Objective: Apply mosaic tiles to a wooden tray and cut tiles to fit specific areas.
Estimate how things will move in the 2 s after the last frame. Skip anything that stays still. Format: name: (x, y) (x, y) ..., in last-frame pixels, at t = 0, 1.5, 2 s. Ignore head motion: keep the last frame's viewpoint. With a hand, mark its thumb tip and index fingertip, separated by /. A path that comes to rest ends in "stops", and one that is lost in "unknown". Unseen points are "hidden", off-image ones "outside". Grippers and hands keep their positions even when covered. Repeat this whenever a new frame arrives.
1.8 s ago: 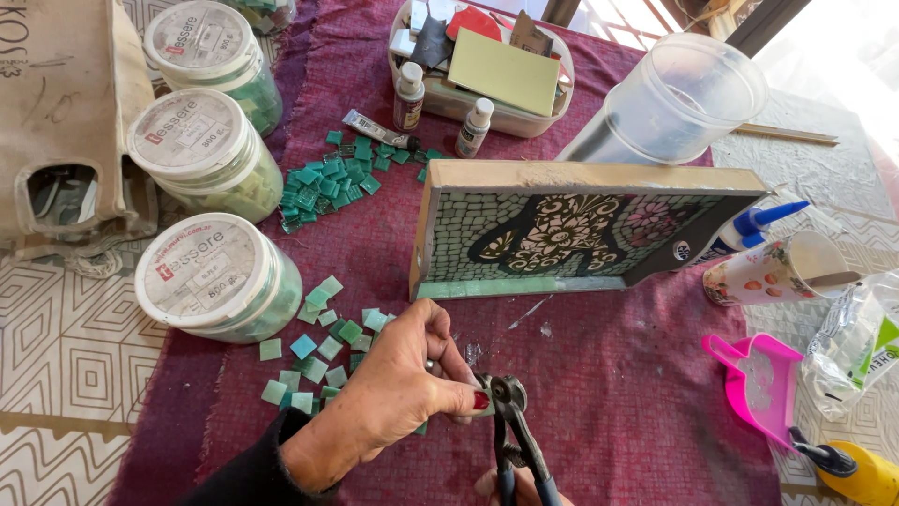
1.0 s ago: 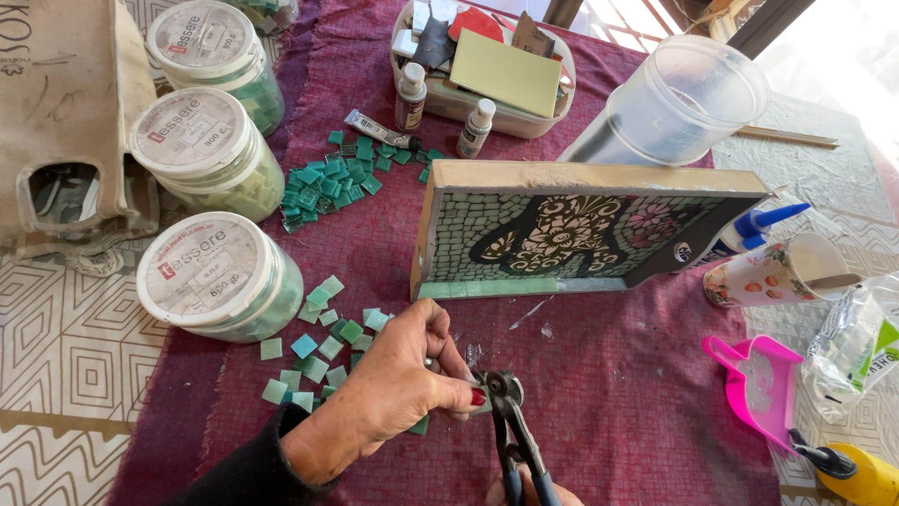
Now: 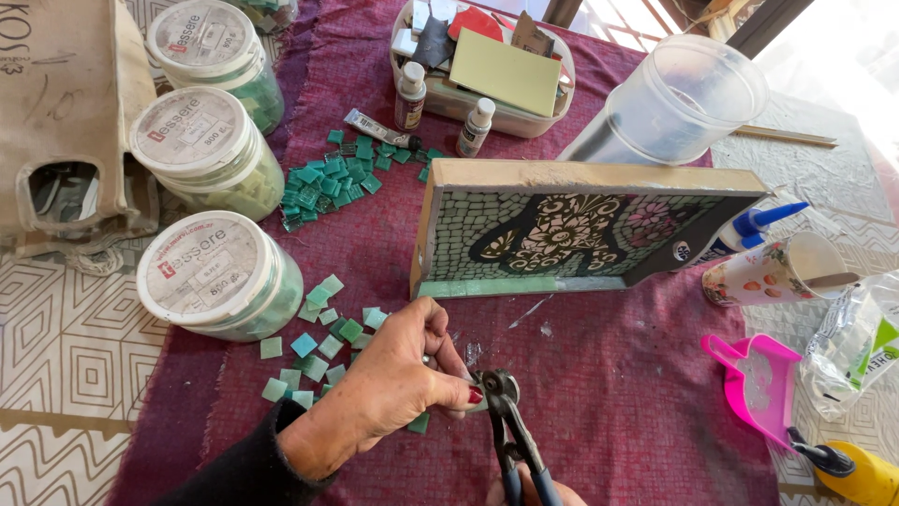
small pale green mosaic tile: (478, 401) (472, 370) (499, 362)
left hand: (463, 397)/(446, 344) (456, 373)/(436, 336) (478, 376)/(439, 348)
right hand: (525, 467)/(506, 473) (521, 476)/(507, 446) (545, 454)/(538, 422)

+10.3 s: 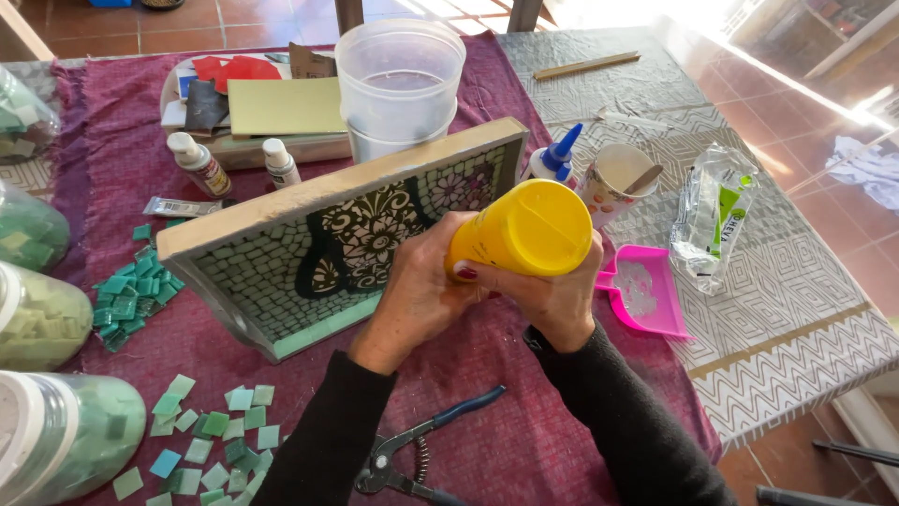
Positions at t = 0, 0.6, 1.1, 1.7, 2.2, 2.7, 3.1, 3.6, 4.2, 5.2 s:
yellow glue bottle: (520, 236) (517, 234) (516, 235) (522, 232) (548, 243) (536, 227) (532, 230) (525, 230) stops
left hand: (495, 287)/(493, 225) (493, 273)/(490, 232) (487, 283)/(485, 233) (491, 281)/(491, 217) (482, 306)/(481, 165) (482, 292)/(491, 197) (492, 286)/(490, 211) (479, 282)/(485, 218) stops
right hand: (471, 268)/(510, 226) (474, 265)/(506, 229) (471, 264)/(508, 227) (470, 266)/(518, 213) (503, 299)/(526, 208) (504, 281)/(524, 211) (493, 269)/(516, 218) (489, 264)/(514, 215) (485, 266)/(513, 219) (480, 270)/(519, 225)

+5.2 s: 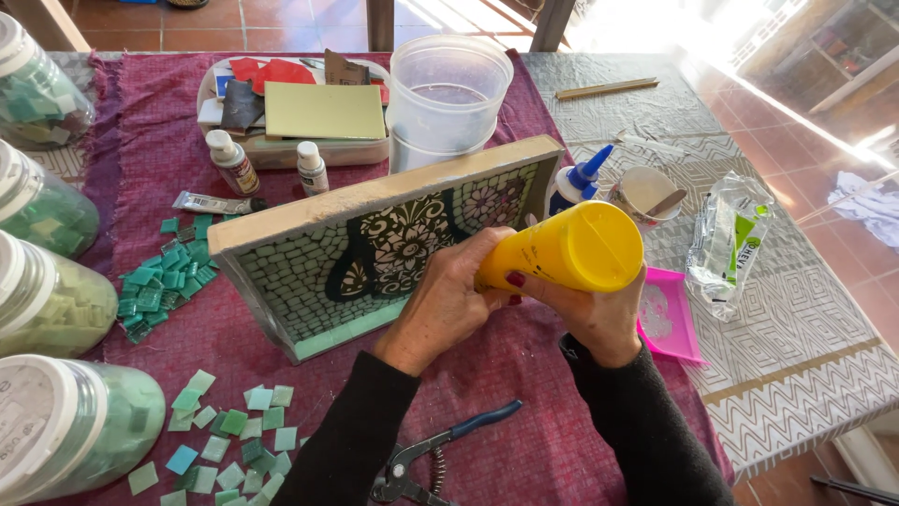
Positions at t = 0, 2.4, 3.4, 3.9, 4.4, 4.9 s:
yellow glue bottle: (560, 253) hidden hidden hidden (536, 277) (573, 249)

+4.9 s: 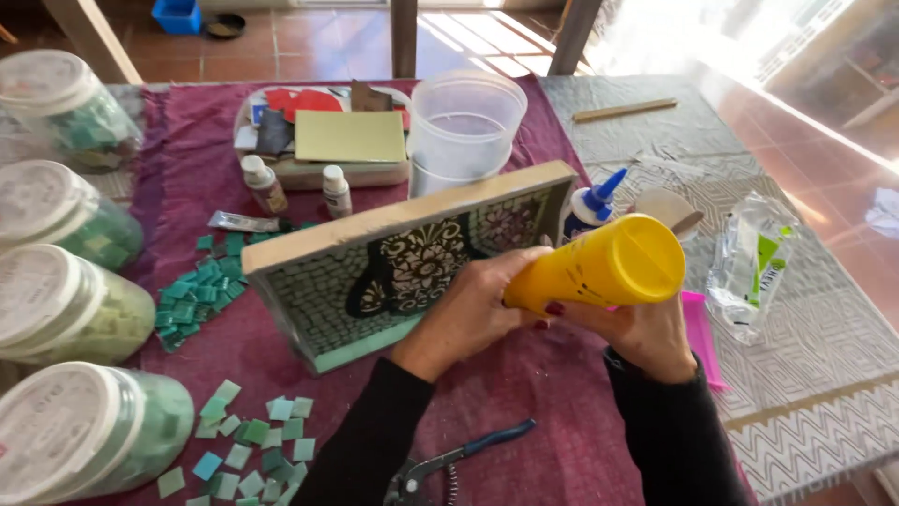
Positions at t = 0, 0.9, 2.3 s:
yellow glue bottle: (594, 267) (603, 267) (559, 292)

